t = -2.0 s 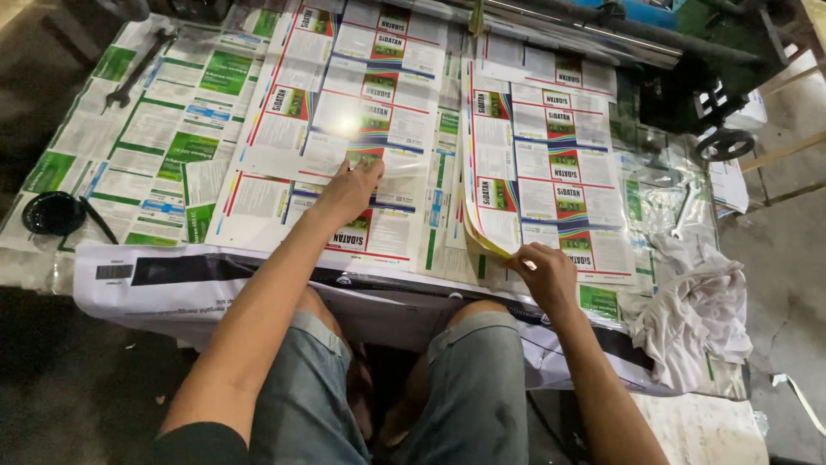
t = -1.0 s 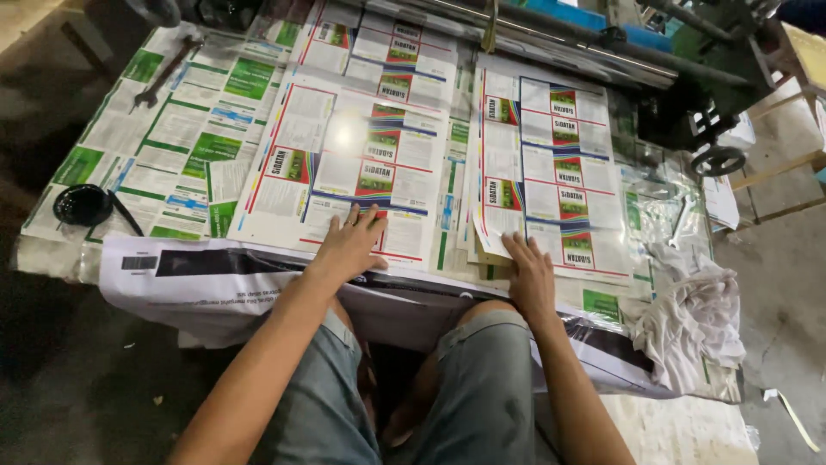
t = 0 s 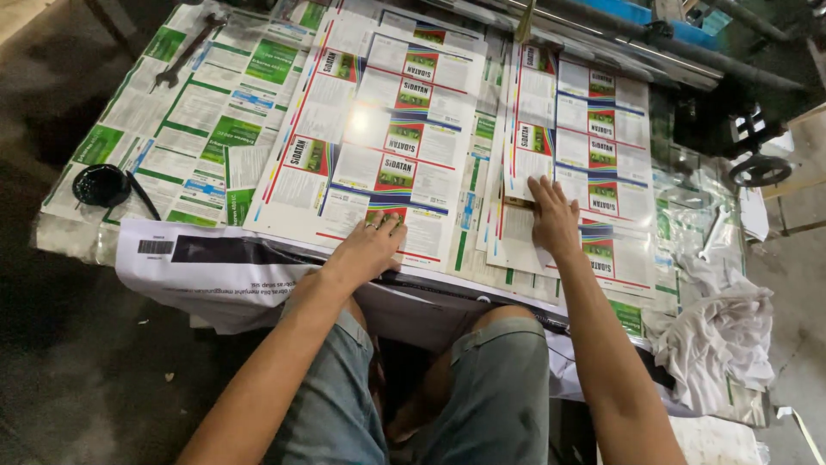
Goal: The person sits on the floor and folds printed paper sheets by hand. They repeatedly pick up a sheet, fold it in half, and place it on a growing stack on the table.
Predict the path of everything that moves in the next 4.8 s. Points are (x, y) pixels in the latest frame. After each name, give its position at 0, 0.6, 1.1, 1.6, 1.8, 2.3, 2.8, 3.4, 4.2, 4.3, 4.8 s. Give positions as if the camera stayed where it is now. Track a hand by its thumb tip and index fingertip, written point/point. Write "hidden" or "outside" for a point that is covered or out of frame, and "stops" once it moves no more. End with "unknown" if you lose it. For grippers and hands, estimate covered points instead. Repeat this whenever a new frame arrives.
printed label sheet: (374, 139) (381, 165) (387, 159) (419, 126) (436, 102) (433, 56) (433, 56) (433, 56) hidden hidden hidden
printed label sheet: hidden hidden hidden (337, 213) (337, 213) (351, 185) (369, 163) (375, 140) (378, 131) (380, 130) (386, 102)
printed label sheet: (578, 136) (615, 101) (615, 101) (615, 101) hidden hidden hidden hidden hidden hidden hidden
printed label sheet: (574, 252) (585, 230) (608, 213) (612, 205) (614, 195) (608, 187) (606, 185) (588, 149) (604, 112) stops
printed label sheet: hidden hidden hidden hidden hidden hidden hidden (577, 262) (566, 222) (567, 217) (573, 195)
left hand: (396, 265)/(398, 226) (396, 250)/(400, 244) (385, 229)/(388, 227) (398, 196)/(393, 195) (405, 181)/(400, 179) (400, 219)/(406, 186) (399, 266)/(398, 230) (388, 249)/(391, 249) (386, 242)/(403, 227) (389, 240)/(403, 225) (400, 194)/(410, 187)
right hand: (538, 207)/(531, 180) (522, 283)/(526, 247) (546, 275)/(549, 267) (541, 281)/(541, 274) (537, 277)/(540, 275) (548, 270)/(544, 252) (532, 261)/(530, 240) (527, 225)/(526, 204) (511, 271)/(518, 234) (514, 268)/(520, 236) (526, 259)/(535, 264)

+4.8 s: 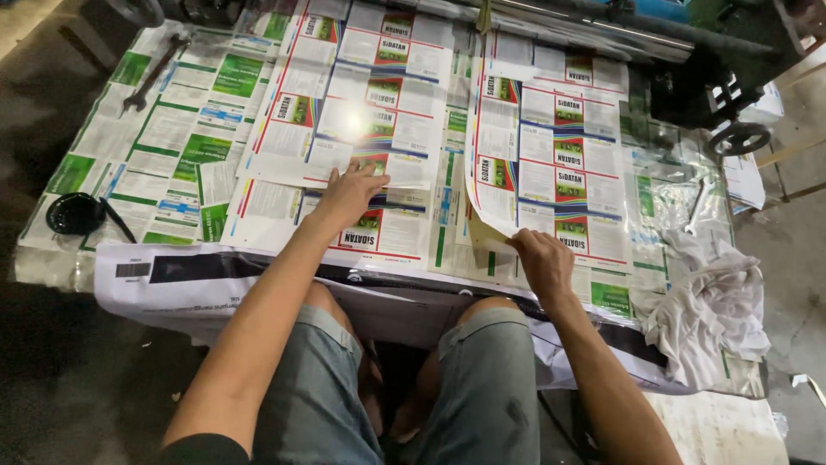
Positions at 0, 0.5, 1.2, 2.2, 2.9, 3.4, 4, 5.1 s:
printed label sheet: (348, 97) (359, 91) (360, 41) hidden hidden hidden hidden hidden
printed label sheet: (323, 222) (323, 222) (326, 169) (340, 156) (337, 150) (344, 126) (358, 94) hidden
printed label sheet: hidden hidden hidden hidden hidden hidden (321, 214) (345, 158)
printed label sheet: (549, 171) (546, 152) (542, 148) (542, 124) (547, 79) hidden hidden hidden
printed label sheet: hidden hidden hidden (547, 215) (545, 183) (549, 158) (548, 153) (551, 162)
left hand: (378, 189)/(388, 181) (382, 176)/(391, 151) (382, 268)/(377, 222) (389, 268)/(383, 213) (381, 232)/(369, 228) (372, 214)/(386, 205) (387, 173)/(397, 169) (426, 225)/(421, 208)
right hand: (509, 241)/(518, 244) (525, 237)/(518, 218) (513, 252)/(509, 232) (497, 222)/(509, 188) (499, 258)/(502, 227) (501, 253)/(503, 228) (497, 256)/(498, 228) (519, 254)/(511, 240)

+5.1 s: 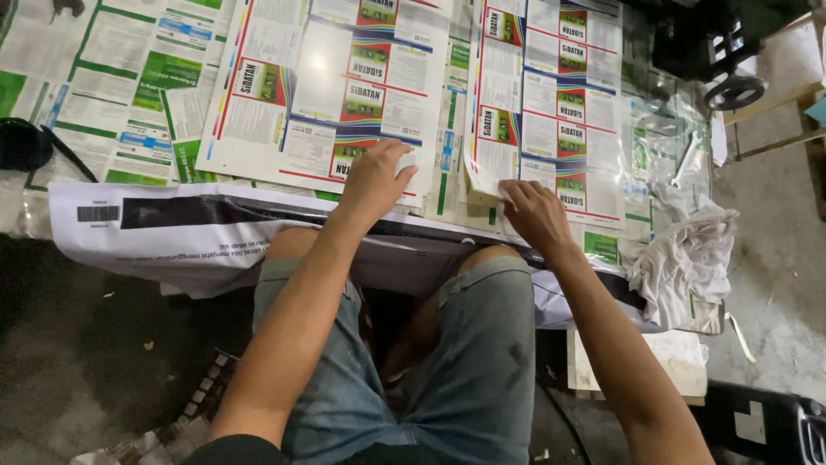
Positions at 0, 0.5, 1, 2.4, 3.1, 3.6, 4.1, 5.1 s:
printed label sheet: (329, 88) (333, 74) (341, 57) (366, 29) outside outside outside hidden
printed label sheet: hidden hidden hidden hidden (305, 128) (327, 91) (332, 60) (334, 53)
printed label sheet: (549, 106) (556, 100) (547, 73) (559, 5) hidden hidden hidden hidden
printed label sheet: hidden hidden (545, 202) (543, 134) (540, 106) (549, 110) (555, 109) (554, 101)
left hand: (415, 170)/(409, 151) (382, 217)/(390, 160) (383, 181)/(383, 179) (388, 154)/(392, 124) (394, 137)/(395, 99) (374, 191)/(375, 164) (370, 174)/(372, 172) (375, 162)/(374, 160)
right hand: (506, 203)/(499, 188) (505, 204)/(503, 188) (501, 173)/(498, 161) (475, 208)/(491, 176) (474, 206)/(491, 173) (478, 210)/(491, 173) (492, 212)/(494, 203) (517, 177)/(520, 176)

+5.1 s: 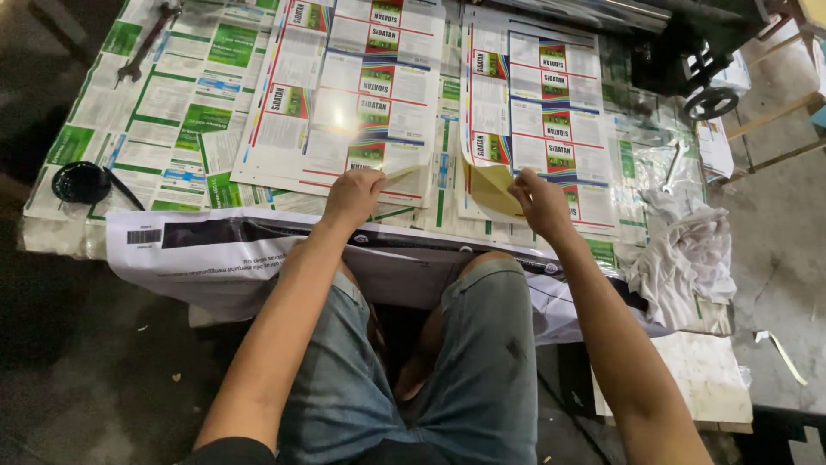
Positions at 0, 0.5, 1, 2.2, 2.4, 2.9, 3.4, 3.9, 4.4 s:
printed label sheet: (346, 93) (347, 96) (348, 105) (344, 78) (344, 65) (355, 43) (362, 20) hidden hidden
printed label sheet: hidden hidden hidden hidden (318, 184) (318, 184) (341, 131) (349, 99) (351, 86)
printed label sheet: (537, 119) (536, 119) (535, 123) (543, 128) (542, 130) (544, 119) (534, 114) (525, 83) (526, 69)
left hand: (383, 181)/(382, 179) (379, 180)/(384, 179) (394, 194)/(390, 192) (394, 171)/(396, 161) (390, 162)/(398, 151) (398, 143)/(401, 111) (384, 222)/(382, 177) (373, 190)/(382, 175) (364, 151)/(370, 125)
right hand: (511, 188)/(514, 187) (484, 225)/(489, 193) (494, 211)/(501, 211) (504, 216)/(507, 212) (500, 231)/(496, 211) (519, 221)/(518, 212) (490, 218)/(484, 197) (484, 174)/(478, 156) (478, 215)/(483, 167)

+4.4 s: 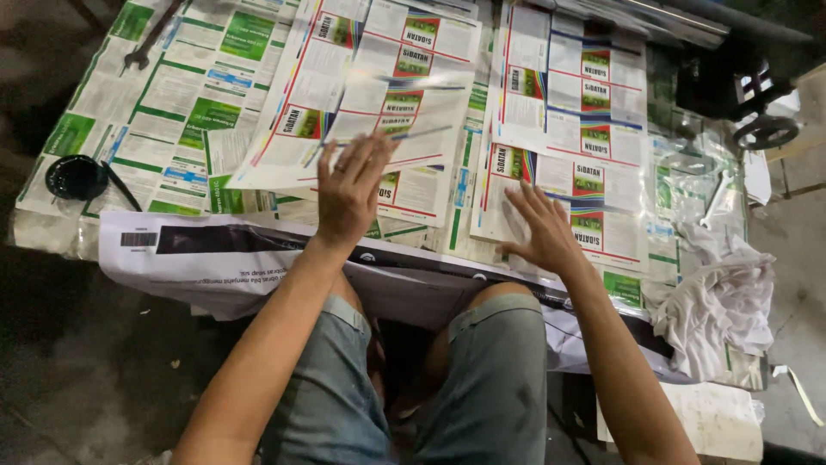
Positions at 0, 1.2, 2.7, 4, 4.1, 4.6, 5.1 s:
printed label sheet: (365, 90) (371, 54) hidden hidden hidden hidden hidden
printed label sheet: (400, 196) (400, 196) (369, 120) (409, 88) (421, 75) (418, 42) outside
printed label sheet: hidden hidden hidden (349, 186) (349, 186) (349, 186) (358, 146)
printed label sheet: (561, 204) (585, 137) (587, 113) (610, 51) (610, 51) hidden hidden
printed label sheet: hidden hidden (571, 237) (586, 179) (589, 168) (590, 132) (592, 137)
left hand: (376, 170)/(385, 141) (389, 144)/(400, 131) (376, 201)/(377, 202) (391, 186)/(398, 161) (394, 175)/(399, 151) (395, 142)/(402, 118) (404, 200)/(405, 160)
right hand: (499, 242)/(510, 188) (548, 244)/(550, 207) (537, 209)/(549, 178) (537, 239)/(534, 224) (541, 240)/(537, 227) (534, 234)/(540, 216) (558, 237)/(552, 205)

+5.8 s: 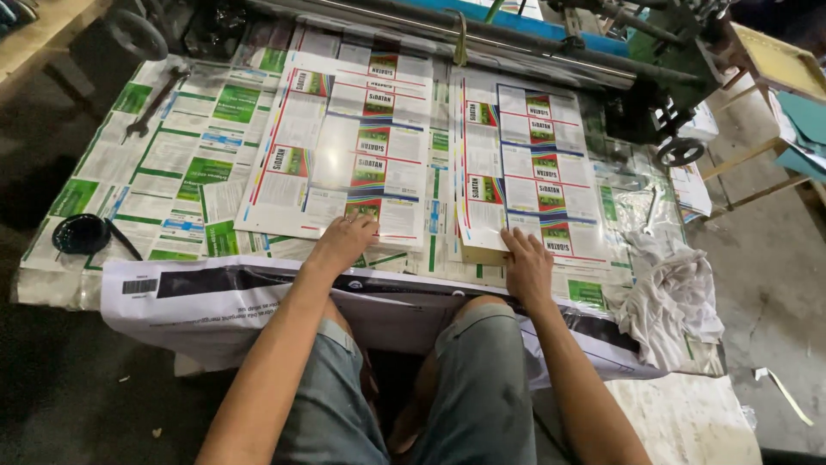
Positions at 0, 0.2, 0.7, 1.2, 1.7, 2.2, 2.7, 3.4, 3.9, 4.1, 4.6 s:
printed label sheet: (342, 155) (343, 147) (344, 140) (339, 136) (356, 127) (356, 116) (356, 102) hidden hidden hidden hidden
printed label sheet: hidden hidden hidden hidden (317, 223) (317, 223) (334, 185) (347, 149) (342, 144) (346, 145) (343, 134)
printed label sheet: (527, 165) (524, 155) (518, 142) (519, 112) (519, 112) hidden hidden hidden hidden hidden hidden
printed label sheet: hidden hidden (532, 246) (516, 216) (530, 202) (524, 178) (521, 175) (524, 177) stops
left hand: (374, 242)/(373, 224) (364, 232)/(369, 230) (378, 231)/(371, 228) (366, 218)/(368, 205) (371, 221)/(381, 210) (373, 190)/(380, 184) (378, 262)/(377, 217) (375, 223)/(377, 216) (374, 224)/(377, 217) (373, 223)/(378, 208) (371, 225)/(379, 206)
right hand: (509, 255)/(505, 231) (506, 238)/(502, 215) (503, 213)/(501, 190) (480, 249)/(494, 213) (482, 253)/(496, 221) (481, 250)/(494, 220) (479, 265)/(489, 224) (481, 269)/(487, 234) (485, 254)/(486, 235) (480, 265)/(485, 238) (478, 266)/(474, 237)

